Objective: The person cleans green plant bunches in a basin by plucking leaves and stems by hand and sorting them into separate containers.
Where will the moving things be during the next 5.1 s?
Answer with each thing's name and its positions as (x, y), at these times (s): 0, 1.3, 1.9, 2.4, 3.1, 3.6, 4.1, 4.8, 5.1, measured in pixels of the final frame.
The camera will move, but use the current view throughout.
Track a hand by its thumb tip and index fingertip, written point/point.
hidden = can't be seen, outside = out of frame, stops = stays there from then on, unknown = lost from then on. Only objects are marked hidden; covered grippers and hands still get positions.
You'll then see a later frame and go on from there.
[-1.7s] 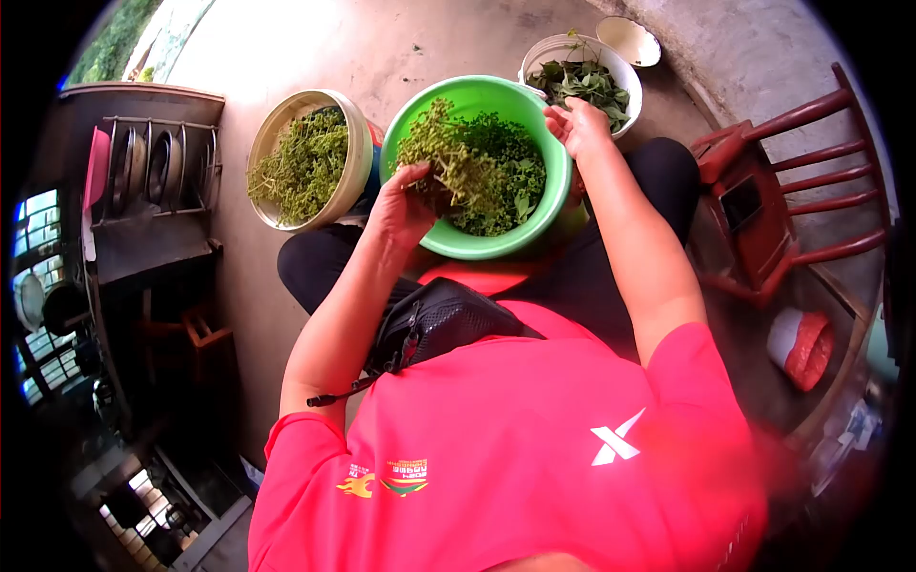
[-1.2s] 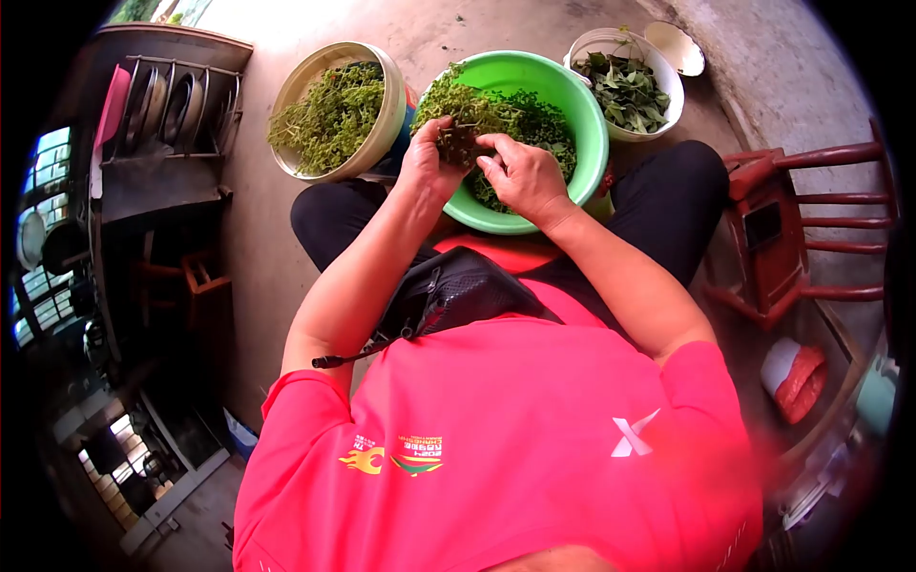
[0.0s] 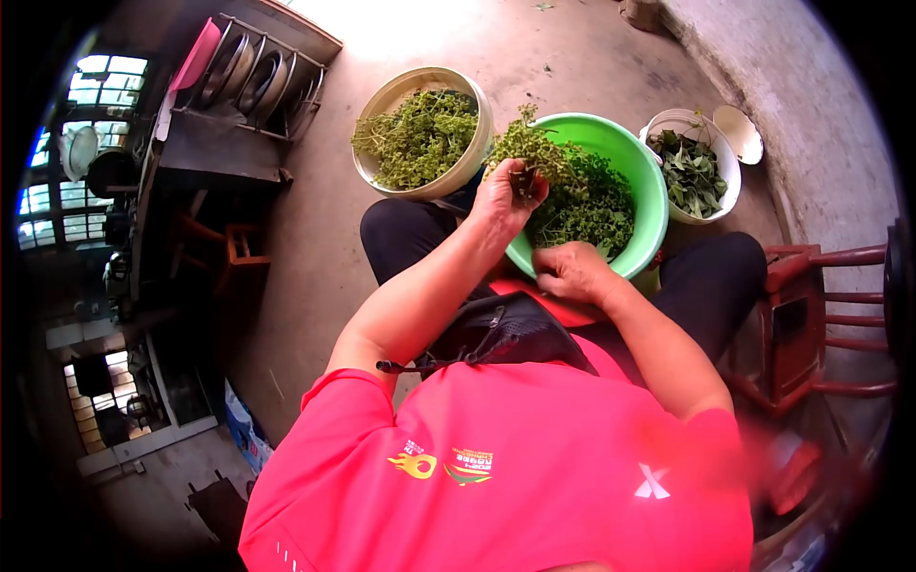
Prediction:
bunch of green berry sprigs: (530, 154) (414, 138) hidden hidden hidden hidden hidden hidden hidden
bunch of green berry sprigs: hidden hidden hidden (573, 221) (565, 201) (572, 198) (560, 220) (566, 224) (562, 216)
left hand: (519, 161)/(520, 165) (433, 162)/(420, 145) (508, 258)/(517, 233) (505, 255)/(514, 239) (504, 256)/(511, 237) (575, 233)/(568, 156) (537, 200)/(540, 197) (546, 202)/(547, 202) (533, 196)/(533, 194)
right hand: (543, 278)/(545, 271) (676, 146)/(679, 148) (592, 190)/(598, 173) (563, 195)/(587, 177) (575, 204)/(589, 190) (577, 222)/(583, 194) (595, 195)/(589, 186) (577, 195)/(574, 182) (623, 163)/(617, 156)

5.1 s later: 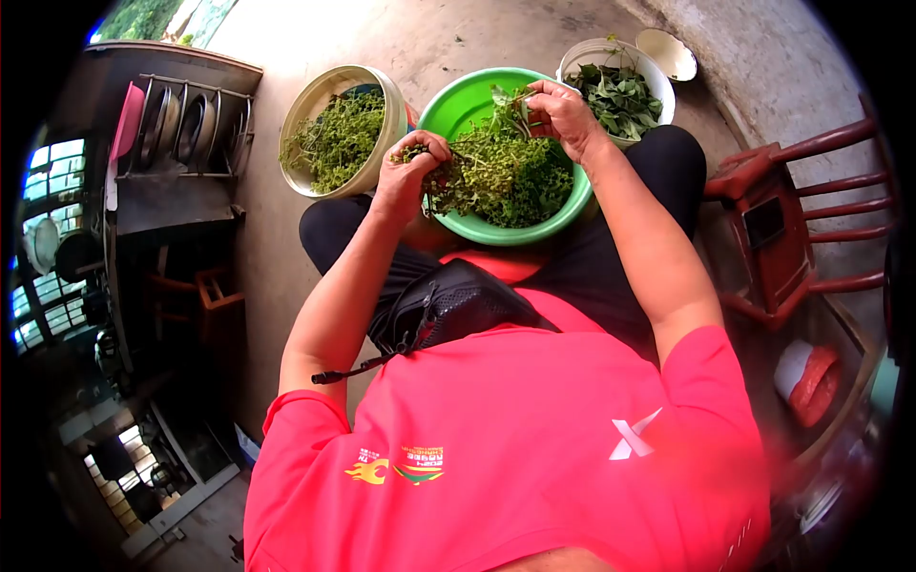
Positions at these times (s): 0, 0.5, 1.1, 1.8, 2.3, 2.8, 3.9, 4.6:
bunch of green berry sprigs: (472, 169) (470, 176) (473, 178) (466, 168) (425, 129) (433, 123) (407, 104) (377, 111)
leafy green sprig: (510, 109) (496, 117) (489, 121) hidden hidden hidden hidden hidden
left hand: (438, 158)/(437, 155) (494, 147)/(487, 139) (484, 150)/(480, 151) (444, 130)/(455, 134) (367, 101)/(388, 93) (372, 102)/(394, 88) (359, 101)/(379, 85) (327, 99)/(340, 93)
right hand: (526, 100)/(520, 96) (520, 104)/(506, 95) (509, 104)/(507, 113) (599, 81)/(591, 78) (526, 119)/(515, 107) (487, 124)/(501, 105) (500, 134)/(489, 119) (527, 121)/(517, 120)

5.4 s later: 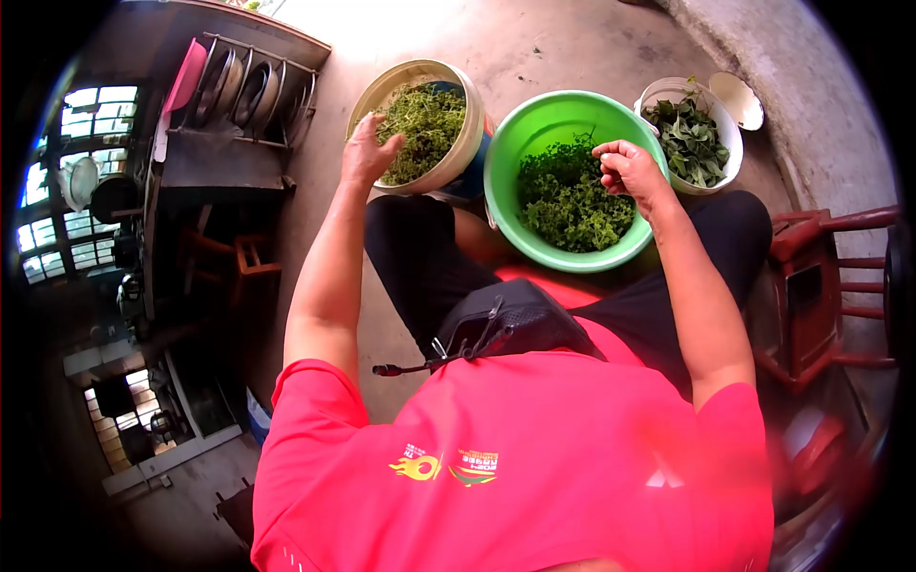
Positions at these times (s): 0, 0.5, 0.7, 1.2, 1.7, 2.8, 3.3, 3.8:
bunch of green berry sprigs: hidden hidden hidden (571, 208) (566, 211) (535, 169) (467, 117) (410, 129)
thin stem with leaves: hidden hidden hidden hidden hidden (585, 155) (611, 147) (697, 103)
left hand: (400, 136)/(378, 115) (521, 173)/(520, 168) (538, 218)/(552, 183) (559, 235)/(563, 196) (557, 209)/(556, 199) (508, 160)/(507, 165) (448, 115)/(445, 116) (412, 145)/(404, 130)
right hand: (605, 157)/(597, 154) (618, 145)/(610, 143) (624, 144)/(616, 140) (628, 151)/(620, 149) (622, 157)/(615, 154) (599, 161)/(599, 164) (629, 144)/(628, 143) (710, 104)/(718, 100)

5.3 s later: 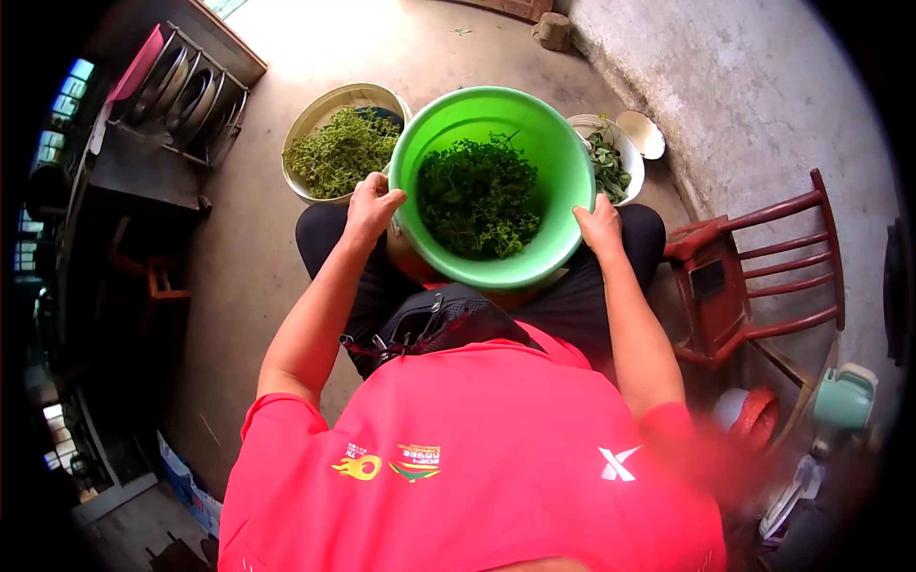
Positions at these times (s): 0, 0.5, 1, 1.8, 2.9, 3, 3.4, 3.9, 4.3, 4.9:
green plastic basin: (491, 187) (483, 175) (489, 190) (474, 188) (475, 190) (475, 190) (475, 190) (472, 187) stops
left hand: (401, 193)/(392, 190) (389, 175)/(381, 175) (394, 193)/(381, 191) (390, 207)/(376, 210) (380, 219)/(373, 212) (384, 216)/(374, 216) (383, 216)/(372, 214) (385, 212)/(363, 194) (412, 198)/(411, 180) (419, 169)/(433, 175)
right hand: (577, 205)/(590, 205) (573, 181)/(584, 179) (573, 210)/(589, 209) (551, 186)/(552, 175) (562, 171)/(557, 179) (560, 177)/(565, 180) (563, 173)/(560, 176) (479, 171)/(480, 136) (491, 188)/(504, 158) (516, 169)/(491, 165)

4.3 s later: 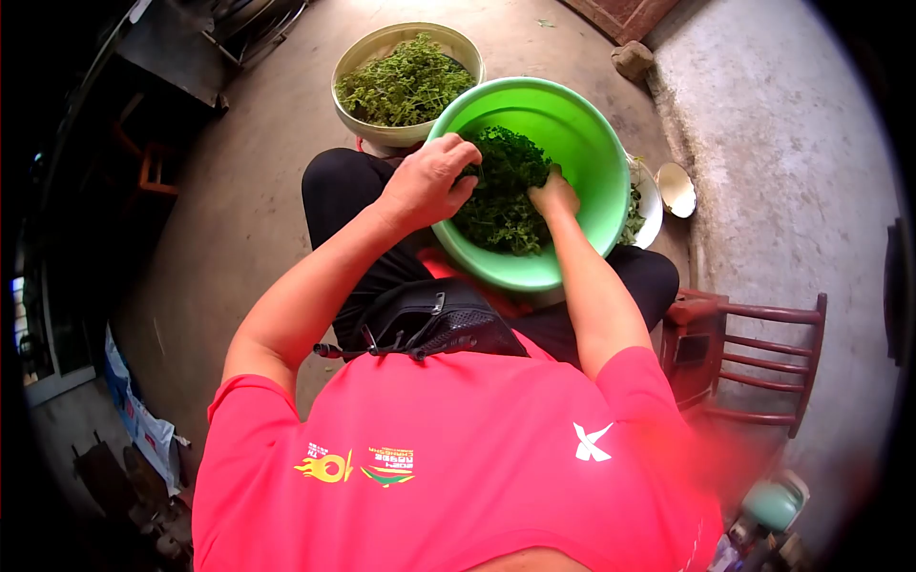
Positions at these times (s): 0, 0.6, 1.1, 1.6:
bunch of green berry sprigs: (524, 193) (542, 183) (516, 182) (501, 177)
left hand: (469, 180)/(475, 161) (482, 150)/(486, 159) (494, 194)/(502, 164) (487, 188)/(480, 157)
right hand: (532, 192)/(554, 167) (574, 188)/(551, 174) (533, 190)/(512, 175) (553, 195)/(555, 189)

